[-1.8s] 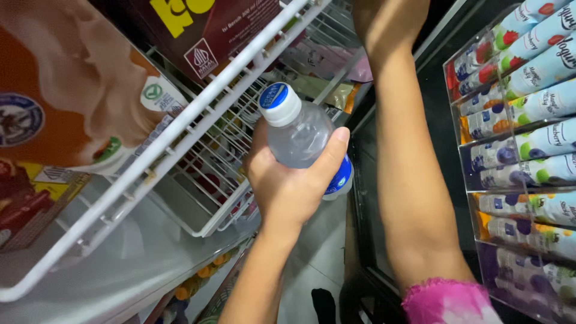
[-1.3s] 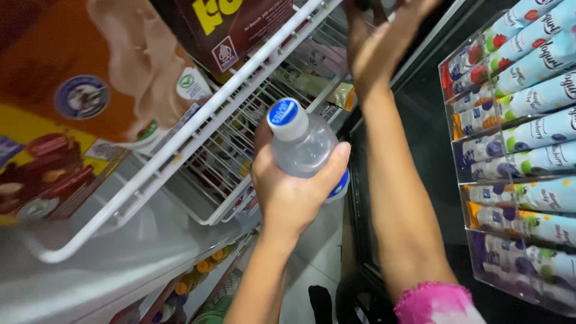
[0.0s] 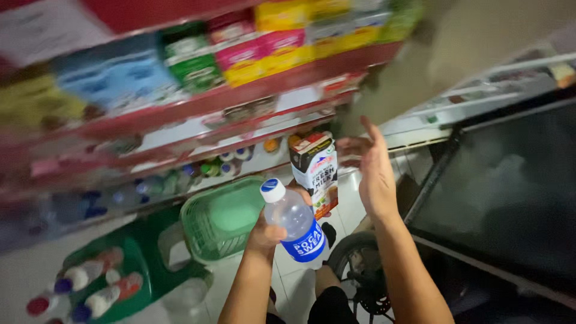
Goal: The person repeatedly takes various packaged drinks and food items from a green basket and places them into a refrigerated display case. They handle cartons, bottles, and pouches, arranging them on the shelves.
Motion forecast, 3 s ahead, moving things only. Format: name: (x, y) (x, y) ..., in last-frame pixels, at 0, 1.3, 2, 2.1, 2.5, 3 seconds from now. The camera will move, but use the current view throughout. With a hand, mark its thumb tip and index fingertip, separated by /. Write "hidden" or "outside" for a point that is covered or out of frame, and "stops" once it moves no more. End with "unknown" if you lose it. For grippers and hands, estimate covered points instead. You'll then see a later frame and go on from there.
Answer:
Pocari Sweat bottle with blue label: (295, 225) (24, 304) (4, 247) (6, 242) (8, 238) outside
fresh milk carton: (316, 174) (59, 207) (64, 191) (68, 189) (64, 191) outside
left hand: (290, 233)/(309, 199) (98, 285)/(71, 268) (75, 230)/(38, 218) (76, 226)/(37, 216) (77, 231)/(26, 221) (102, 279)/(65, 267)
right hand: (354, 152)/(364, 117) (124, 198)/(125, 169) (122, 188)/(122, 157) (125, 188)/(125, 157) (125, 192)/(118, 158) (146, 216)/(149, 196)

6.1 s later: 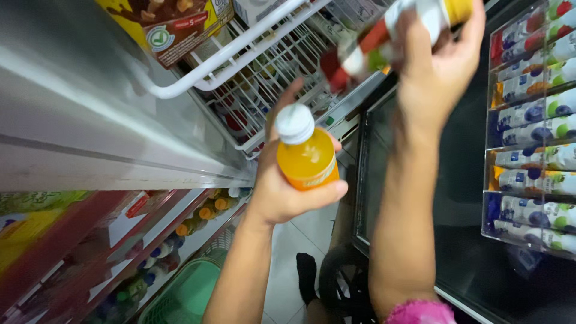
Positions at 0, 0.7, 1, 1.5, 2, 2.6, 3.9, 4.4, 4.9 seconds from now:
orange drink bottle with white cap: (307, 157) (314, 189) (315, 181) (307, 214) outside outside (146, 298) (141, 282) (145, 274)
Milku bottle with yellow cap: (396, 34) (318, 133) (319, 129) (314, 142) (222, 259) outside (176, 259) (172, 241) (169, 246)
pink Milku bottle with red cap: hidden hidden hidden (461, 41) (261, 246) outside hidden hidden hidden
left hand: (341, 187)/(325, 145) (338, 221)/(333, 183) (339, 215)/(334, 177) (336, 241)/(332, 197) outside outside (167, 286)/(154, 279) (161, 271)/(146, 271) (164, 265)/(148, 266)
right hand: (400, 27)/(433, 1) outside unknown

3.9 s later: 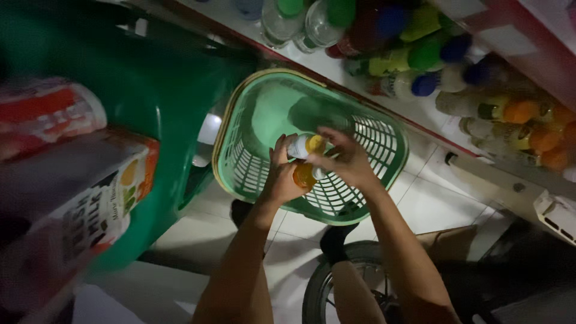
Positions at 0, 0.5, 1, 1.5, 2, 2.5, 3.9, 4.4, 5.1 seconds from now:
orange drink bottle with white cap: (306, 176) (288, 139) (272, 128) (323, 196) outside hidden hidden hidden hidden
Milku bottle with yellow cap: (304, 146) (316, 120) (301, 120) (280, 173) stops
left hand: (312, 179)/(310, 155) (297, 147)/(284, 127) (284, 137)/(267, 119) (295, 195)/(269, 159) outside outside outside unknown
right hand: (317, 154)/(324, 133) (315, 129)/(319, 116) (302, 133)/(306, 118) (353, 195)/(369, 173) outside outside outside unknown

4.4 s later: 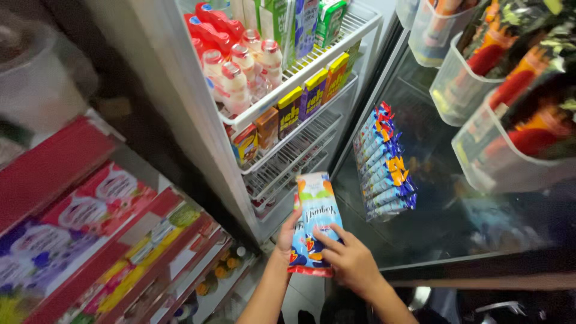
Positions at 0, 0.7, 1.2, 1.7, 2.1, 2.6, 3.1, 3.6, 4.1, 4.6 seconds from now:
pair of yogurt pouches: (315, 225) (316, 230) (318, 250) (320, 259) (312, 240) (306, 246) (304, 247) (320, 252) (319, 250) (313, 254)
left hand: (301, 208)/(322, 204) (313, 235)/(326, 223) (322, 254)/(313, 232) (285, 231)/(310, 233) (294, 229)/(307, 222) (293, 236)/(305, 227) (287, 237)/(304, 229) (291, 234)/(303, 229) (292, 236)/(293, 226) (293, 267)/(274, 228)
right hand: (331, 260)/(329, 255) (341, 249)/(342, 237) (331, 273)/(327, 250) (332, 285)/(330, 255) (326, 270)/(313, 251) (333, 276)/(324, 263) (327, 277)/(315, 264) (341, 260)/(344, 246) (348, 253)/(348, 242) (323, 249)/(320, 232)

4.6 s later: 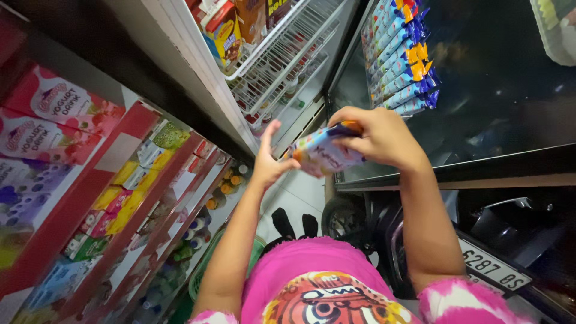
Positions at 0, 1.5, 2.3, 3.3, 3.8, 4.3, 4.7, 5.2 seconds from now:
pair of yogurt pouches: (326, 150) (328, 62) (318, 25) (306, 25) (306, 19) (308, 7) stops
left hand: (301, 164)/(277, 123) (328, 68)/(324, 67) (316, 65)/(300, 56) (314, 65)/(299, 55) (313, 64)/(299, 55) (312, 68)/(297, 58) (315, 76)/(296, 61) (303, 90)/(290, 75)
right hand: (338, 144)/(335, 124) (348, 85)/(345, 83) (327, 20)/(322, 21) (317, 24)/(321, 26) (318, 25)/(323, 15) (309, 19)/(312, 14) (290, 56)/(290, 42) (288, 58)/(291, 50)

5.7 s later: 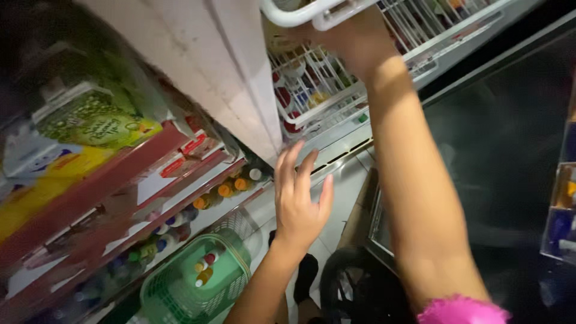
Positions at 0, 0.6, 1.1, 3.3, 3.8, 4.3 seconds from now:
left hand: (328, 180)/(313, 154) (328, 186)/(315, 160) (336, 158)/(318, 127) (305, 142)/(301, 110) stops
right hand: (292, 40)/outside (267, 30)/(280, 1) (264, 28)/(275, 3) (289, 14)/outside (283, 12)/outside unknown

